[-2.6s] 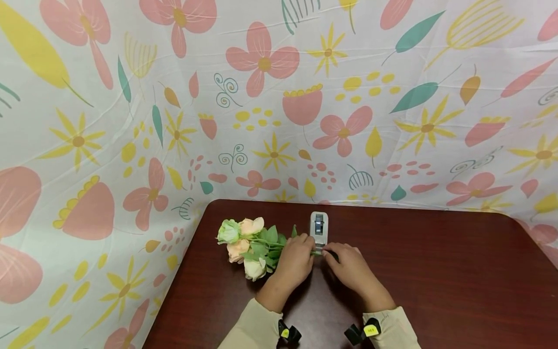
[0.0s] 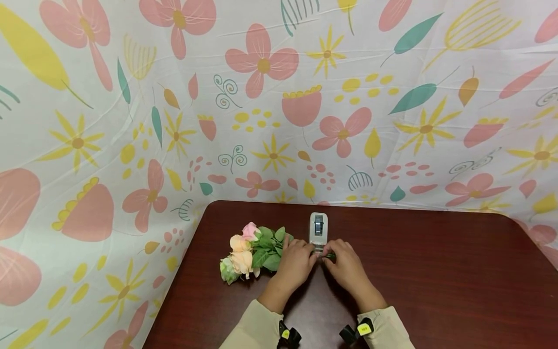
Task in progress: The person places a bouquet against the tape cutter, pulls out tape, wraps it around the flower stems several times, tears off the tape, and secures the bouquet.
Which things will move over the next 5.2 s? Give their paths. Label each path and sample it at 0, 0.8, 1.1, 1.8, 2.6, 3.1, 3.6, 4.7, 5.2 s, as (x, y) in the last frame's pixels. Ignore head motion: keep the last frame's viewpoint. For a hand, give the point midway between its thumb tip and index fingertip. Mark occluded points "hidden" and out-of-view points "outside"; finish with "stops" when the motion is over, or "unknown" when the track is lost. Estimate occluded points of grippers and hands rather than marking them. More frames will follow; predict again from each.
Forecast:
right hand: (333, 258) (333, 245) (329, 244) stops

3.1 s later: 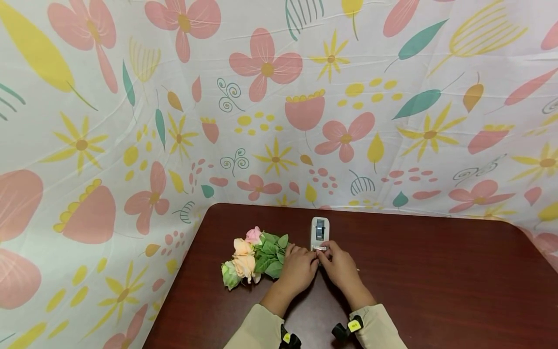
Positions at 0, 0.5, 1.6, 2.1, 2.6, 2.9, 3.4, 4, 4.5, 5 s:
right hand: (328, 249) (328, 249) (328, 249) (329, 249) (329, 249) (329, 249) (329, 249) (330, 248) (338, 255) (333, 272)

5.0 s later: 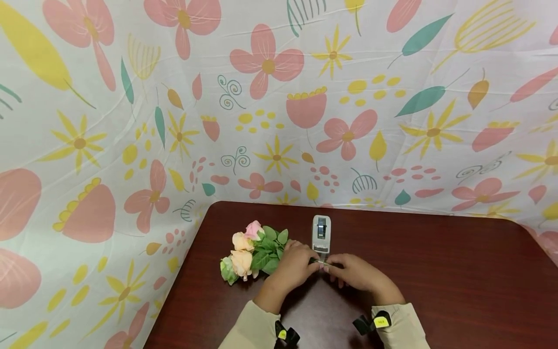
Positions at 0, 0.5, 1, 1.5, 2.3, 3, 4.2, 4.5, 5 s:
bouquet of pastel roses: (267, 252) (270, 231) (281, 203) (275, 204) (277, 200) (278, 198) (273, 202) stops
left hand: (330, 263) (327, 238) (333, 243) (330, 240) (326, 241) (325, 237) stops
right hand: (335, 270) (332, 256) (337, 243) (330, 248) (332, 250) (329, 248) (323, 243) (324, 243) (328, 248)

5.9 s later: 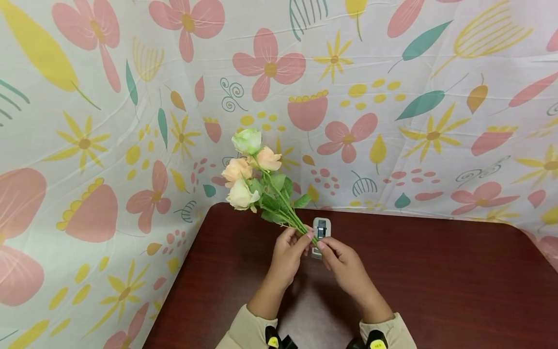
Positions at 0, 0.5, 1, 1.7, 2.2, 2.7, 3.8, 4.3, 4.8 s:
bouquet of pastel roses: (274, 196) (270, 196) (271, 195) (281, 194) (282, 196) (286, 210) (289, 239) stops
left hand: (322, 232) (317, 235) (317, 234) (314, 239) (315, 227) (316, 243) (318, 269) stops
right hand: (326, 248) (321, 246) (319, 245) (319, 246) (317, 253) (320, 267) (325, 289) stops

